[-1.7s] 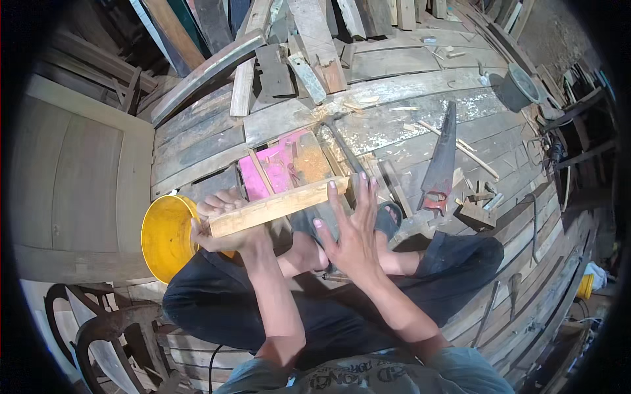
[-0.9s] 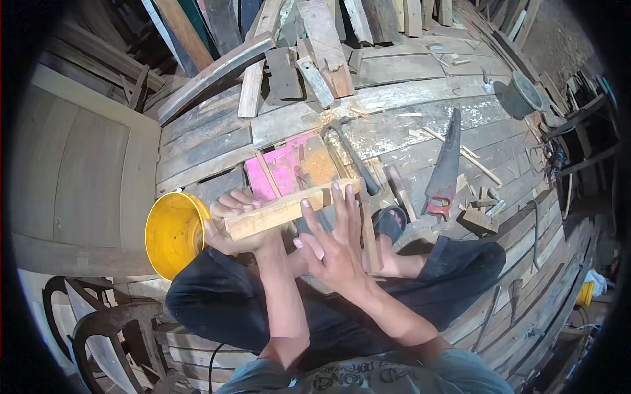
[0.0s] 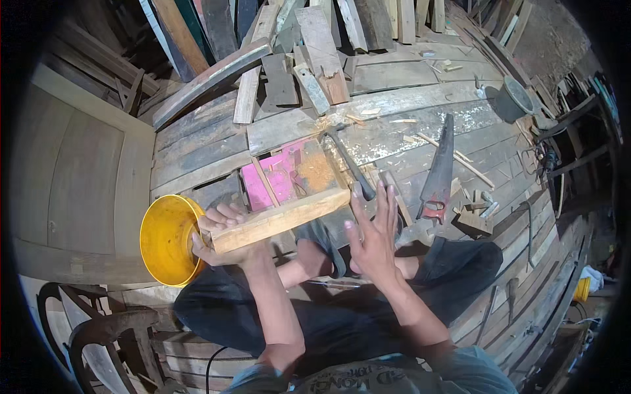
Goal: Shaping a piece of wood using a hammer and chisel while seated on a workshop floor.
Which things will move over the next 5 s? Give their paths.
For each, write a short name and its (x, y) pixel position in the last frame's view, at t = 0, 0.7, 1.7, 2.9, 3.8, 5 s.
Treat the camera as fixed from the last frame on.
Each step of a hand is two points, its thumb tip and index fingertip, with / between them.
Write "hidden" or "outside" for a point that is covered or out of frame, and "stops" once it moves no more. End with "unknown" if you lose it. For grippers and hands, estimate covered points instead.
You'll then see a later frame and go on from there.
short yellowish wood block: (281, 220) (300, 182) (313, 195) (306, 182) (298, 164) (286, 194)
long wooden stick with sandpaper wrap: (371, 237) (371, 237) (371, 237) (368, 207) (346, 194) (330, 193)
left hand: (189, 234)/(217, 233) (252, 176)/(258, 167) (319, 217)/(308, 209) (304, 182)/(296, 169) (274, 152)/(283, 159) (252, 205)/(267, 204)
right hand: (349, 225)/(356, 194) (347, 211)/(364, 201) (343, 235)/(360, 214) (354, 212)/(355, 210) (330, 215)/(330, 224) (329, 228)/(333, 222)

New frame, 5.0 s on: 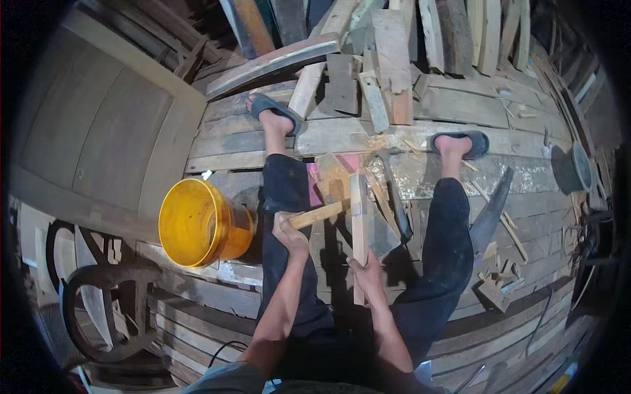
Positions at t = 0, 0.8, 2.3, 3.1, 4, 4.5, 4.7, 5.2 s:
short yellowish wood block: (317, 215) (347, 214) (356, 186) (370, 180) (345, 186) (346, 186) (338, 185) (340, 186)
long wooden stick with sandpaper wrap: (359, 236) (371, 236) (389, 239) (387, 231) (359, 226) (370, 238) (364, 233) (368, 230)
left hand: (279, 217)/(296, 217) (314, 206)/(326, 208) (345, 160)/(343, 165) (360, 158)/(359, 161) (335, 167)/(336, 169) (326, 169)/(333, 173) (311, 168)/(320, 171) (313, 170)/(320, 174)
right hand: (350, 259)/(357, 253) (365, 263)/(370, 250) (374, 258)/(380, 252) (375, 249)/(384, 240) (352, 257)/(357, 246) (361, 256)/(363, 249) (355, 259)/(358, 250) (363, 247)/(375, 238)

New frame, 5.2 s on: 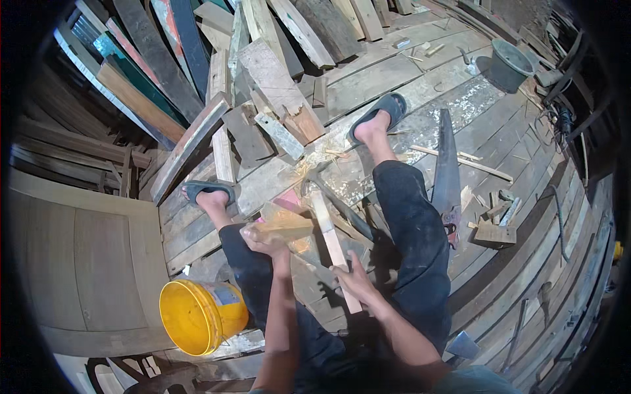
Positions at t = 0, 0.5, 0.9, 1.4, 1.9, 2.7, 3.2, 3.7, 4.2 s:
short yellowish wood block: (279, 230) (281, 224) (288, 221) (300, 216) (292, 223) (281, 234) (276, 234) (304, 226) (296, 224)
long wooden stick with sandpaper wrap: (334, 250) (336, 253) (333, 261) (339, 258) (307, 263) (303, 268) (314, 265) (342, 263) (336, 260)
left hand: (247, 232)/(259, 230) (250, 224)/(262, 223) (260, 221)/(272, 220) (266, 221)/(274, 220) unknown
right hand: (335, 268)/(345, 253) (337, 274)/(345, 265) (326, 278)/(330, 272) (329, 277)/(333, 266) (326, 283)/(330, 268) (323, 289)/(326, 271) (333, 282)/(339, 268) (329, 282)/(332, 270) (333, 277)/(335, 267)

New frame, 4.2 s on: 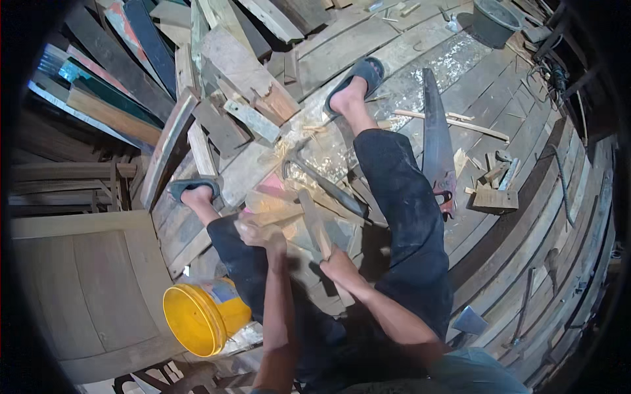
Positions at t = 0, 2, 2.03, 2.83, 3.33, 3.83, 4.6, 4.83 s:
short yellowish wood block: (273, 216) (271, 223) (270, 224) (279, 217) (261, 224) (273, 221) (271, 221) (265, 222)
long wooden stick with sandpaper wrap: (323, 245) (288, 260) (289, 258) (295, 254) (295, 253) (325, 246) (326, 243) (308, 247)
left hand: (241, 222)/(253, 220) (235, 232)/(243, 226) (235, 231)/(243, 225) (256, 234)/(256, 230) (255, 226)/(254, 223) (247, 228)/(248, 223) (249, 227)/(246, 223) (249, 222)/(245, 218)
right hand: (322, 264)/(324, 253) (314, 269)/(319, 255) (315, 271)/(320, 259) (316, 275)/(318, 258) (311, 274)/(315, 254) (317, 270)/(323, 255) stops

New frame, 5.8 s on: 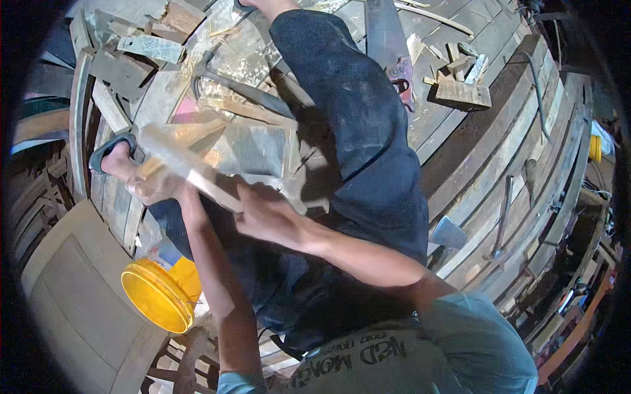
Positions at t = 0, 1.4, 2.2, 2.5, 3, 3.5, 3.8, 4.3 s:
short yellowish wood block: (180, 145) (178, 155) (179, 160) (182, 143) (178, 149) (174, 161) (181, 158) (185, 152)
long wooden stick with sandpaper wrap: (213, 185) (224, 189) (252, 175) (207, 189) (236, 186) (246, 173) (254, 172) (259, 163)
left hand: (151, 162)/(149, 157) (155, 168)/(150, 161) (154, 161)/(148, 155) (153, 157)/(147, 149) (151, 153)/(145, 148) (147, 157)/(142, 151) (158, 157)/(152, 151) (156, 150)/(151, 146)
right hand: (251, 209)/(250, 188) (246, 214)/(247, 193) (257, 199)/(255, 176) (236, 212)/(236, 181) (245, 211)/(249, 194) (253, 199)/(258, 187) (255, 195)/(254, 176) (261, 191)/(264, 176)

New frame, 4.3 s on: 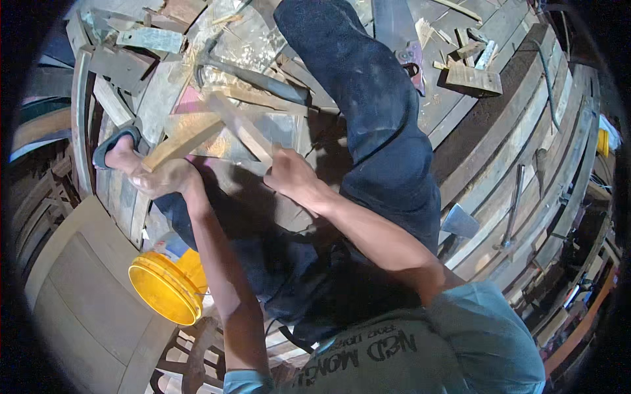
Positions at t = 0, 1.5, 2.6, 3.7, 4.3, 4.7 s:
long wooden stick with sandpaper wrap: (261, 151) (242, 170) (201, 199) (252, 160) (219, 173) (232, 165)
left hand: (152, 142)/(148, 138) (139, 149)/(136, 148) (146, 149)/(137, 150) (152, 151)/(142, 158) (139, 145)/(139, 146) (149, 143)/(137, 161)
right hand: (265, 180)/(267, 164) (246, 192)/(249, 168) (234, 212)/(228, 188) (255, 188)/(256, 168) (247, 196)/(242, 172) (253, 193)/(255, 177)

